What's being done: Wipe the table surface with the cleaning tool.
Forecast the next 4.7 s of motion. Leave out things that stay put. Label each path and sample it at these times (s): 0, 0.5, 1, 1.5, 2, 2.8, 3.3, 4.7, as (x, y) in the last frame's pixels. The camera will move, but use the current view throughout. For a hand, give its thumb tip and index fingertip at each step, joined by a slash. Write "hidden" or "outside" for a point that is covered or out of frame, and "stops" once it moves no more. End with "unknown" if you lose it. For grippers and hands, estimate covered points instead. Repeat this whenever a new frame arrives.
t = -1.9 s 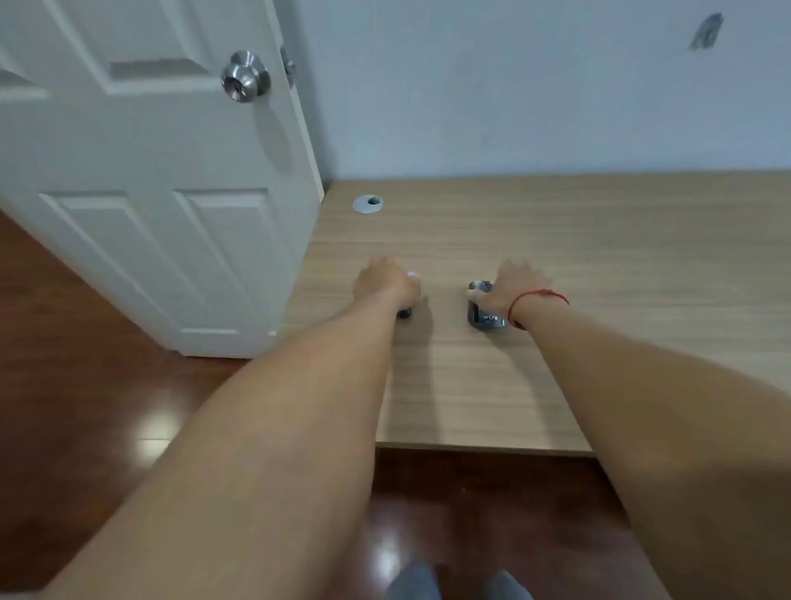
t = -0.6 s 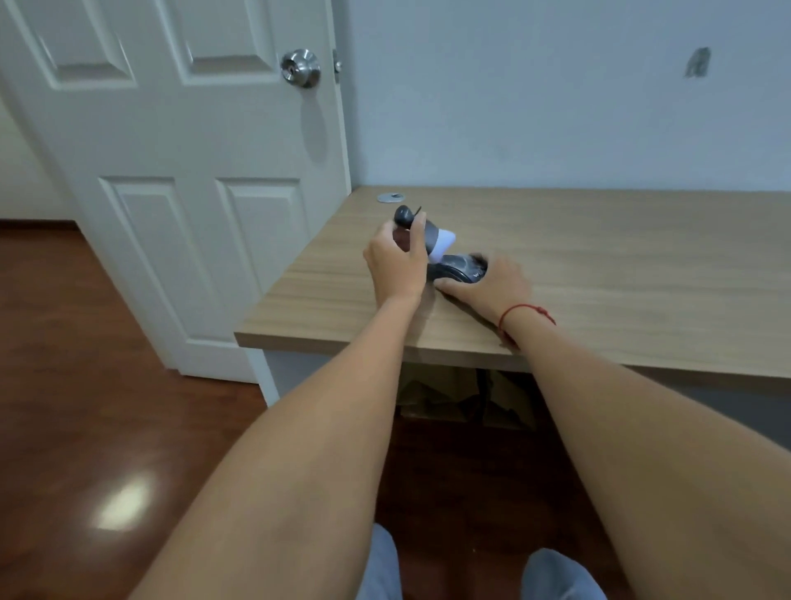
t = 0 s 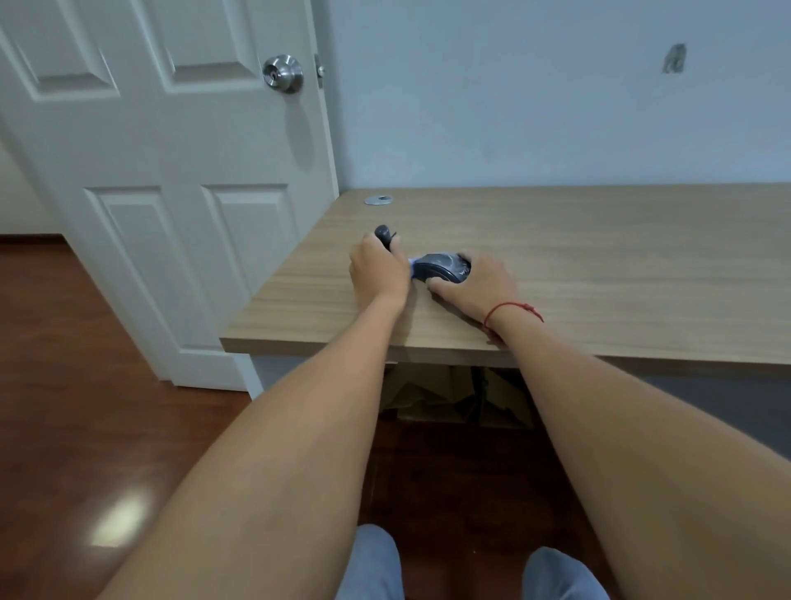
black brush with white bristles: (393, 246) (418, 234) (422, 243) (408, 245) (425, 237) (406, 235) (416, 229) (435, 231)
left hand: (390, 230)/(384, 245) (415, 220)/(407, 242) (419, 227)/(410, 248) (410, 231)/(404, 253) (427, 224)/(415, 245) (405, 219)/(398, 237) (414, 215)/(406, 231) (433, 222)/(423, 231)
right hand: (426, 282)/(447, 272) (429, 275)/(458, 266) (432, 276)/(452, 263) (426, 276)/(449, 267) (430, 276)/(451, 268) (428, 277)/(451, 252) (429, 279)/(445, 244) (423, 281)/(445, 276)

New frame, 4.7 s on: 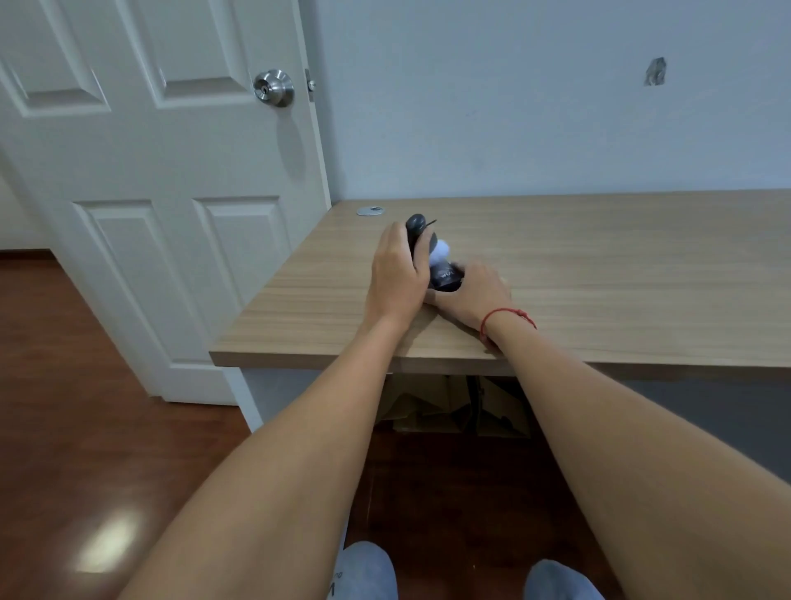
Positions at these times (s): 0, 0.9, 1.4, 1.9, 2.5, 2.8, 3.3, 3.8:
black brush with white bristles: (426, 240) (440, 249) (428, 250) (408, 247) (395, 255) (418, 266) (419, 266) (399, 257)
left hand: (424, 232)/(414, 241) (440, 238)/(427, 249) (429, 237)/(420, 253) (410, 233)/(399, 256) (397, 243)/(388, 261) (417, 242)/(409, 270) (418, 246)/(413, 269) (404, 245)/(398, 267)
right hand: (415, 290)/(437, 285) (427, 287)/(444, 279) (417, 286)/(442, 280) (422, 287)/(448, 278) (433, 267)/(448, 269) (448, 258)/(462, 267) (447, 260)/(457, 267) (422, 275)/(452, 275)

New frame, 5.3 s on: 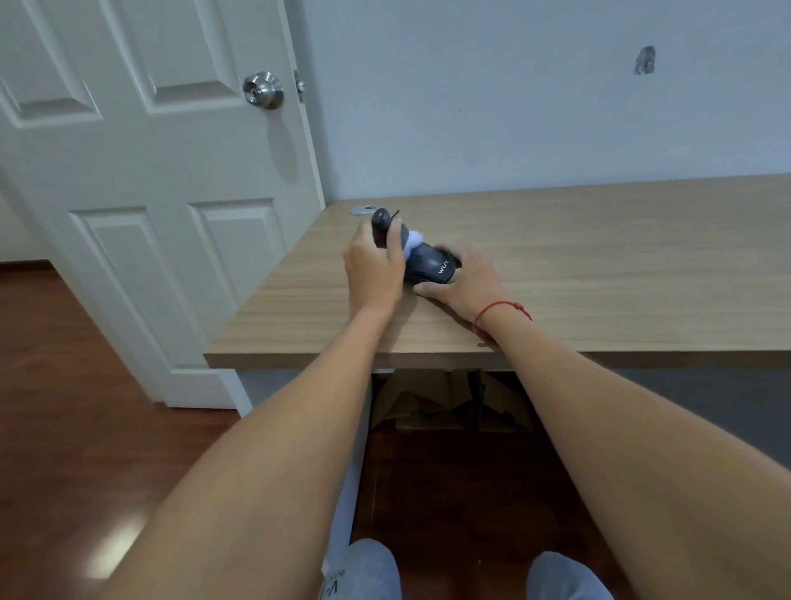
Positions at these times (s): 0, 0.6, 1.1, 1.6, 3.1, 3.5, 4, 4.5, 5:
black brush with white bristles: (395, 233) (383, 250) (410, 234) (392, 245) (379, 249) (384, 248) (381, 243) (383, 233) (407, 237)
left hand: (394, 220)/(387, 236) (380, 236)/(374, 250) (413, 225)/(403, 239) (389, 232)/(383, 242) (376, 234)/(375, 252) (380, 233)/(378, 251) (380, 231)/(377, 251) (381, 217)/(381, 234) (406, 223)/(399, 245)
right hand: (414, 288)/(434, 251) (415, 280)/(439, 255) (413, 284)/(433, 251) (410, 286)/(440, 262) (429, 264)/(447, 264) (419, 239)/(454, 253) (424, 266)/(424, 256) (421, 268)/(436, 254) (420, 277)/(451, 265)

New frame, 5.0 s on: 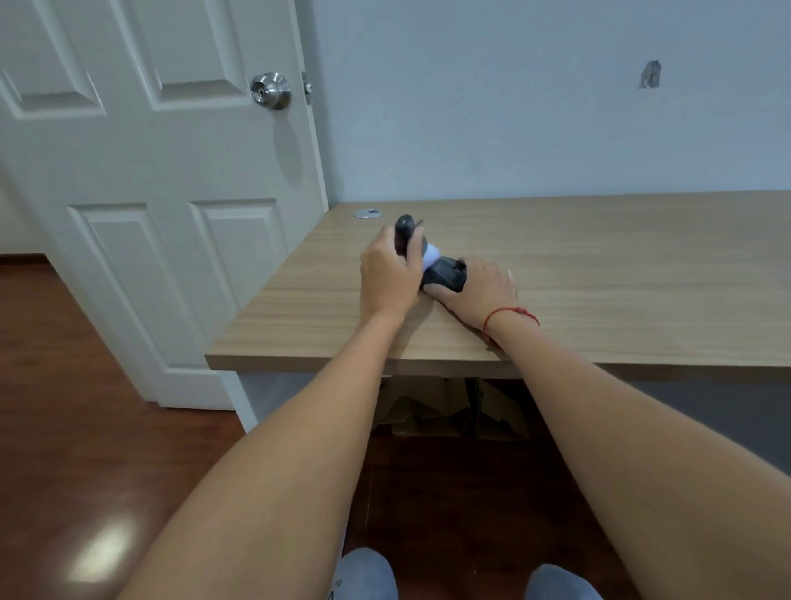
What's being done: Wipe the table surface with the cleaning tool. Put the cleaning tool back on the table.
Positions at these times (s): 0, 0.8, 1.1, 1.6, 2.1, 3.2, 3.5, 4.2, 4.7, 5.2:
black brush with white bristles: (415, 242) (415, 264) (396, 246) (405, 248) (404, 241) (431, 268) (407, 244) (408, 241) (391, 248) (390, 242)
left hand: (414, 229)/(406, 250) (418, 243)/(408, 269) (396, 229)/(387, 242) (407, 235)/(399, 251) (399, 228)/(391, 236) (435, 245)/(421, 266) (412, 227)/(406, 241) (402, 225)/(398, 241) (388, 233)/(379, 242) (387, 228)/(381, 235)
right hand: (426, 283)/(457, 272) (450, 263)/(462, 270) (448, 264)/(460, 267) (445, 265)/(455, 262) (440, 269)/(448, 264) (457, 260)/(472, 266) (448, 264)/(458, 266) (431, 270)/(448, 273) (421, 284)/(441, 273) (438, 277)/(449, 265)

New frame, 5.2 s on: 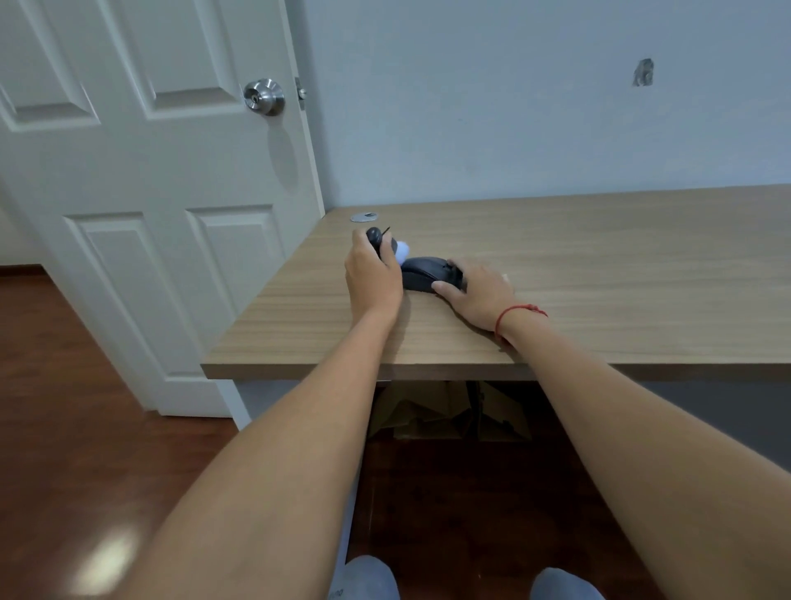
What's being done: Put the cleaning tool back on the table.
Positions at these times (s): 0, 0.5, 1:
black brush with white bristles: (386, 246) (407, 266) (420, 269)
black computer mouse: (431, 275) (458, 270) (465, 267)
left hand: (383, 232)/(377, 239) (401, 248)/(396, 263) (427, 282)/(423, 281)
right hand: (435, 279)/(446, 267) (468, 250)/(487, 258) (455, 269)/(464, 272)

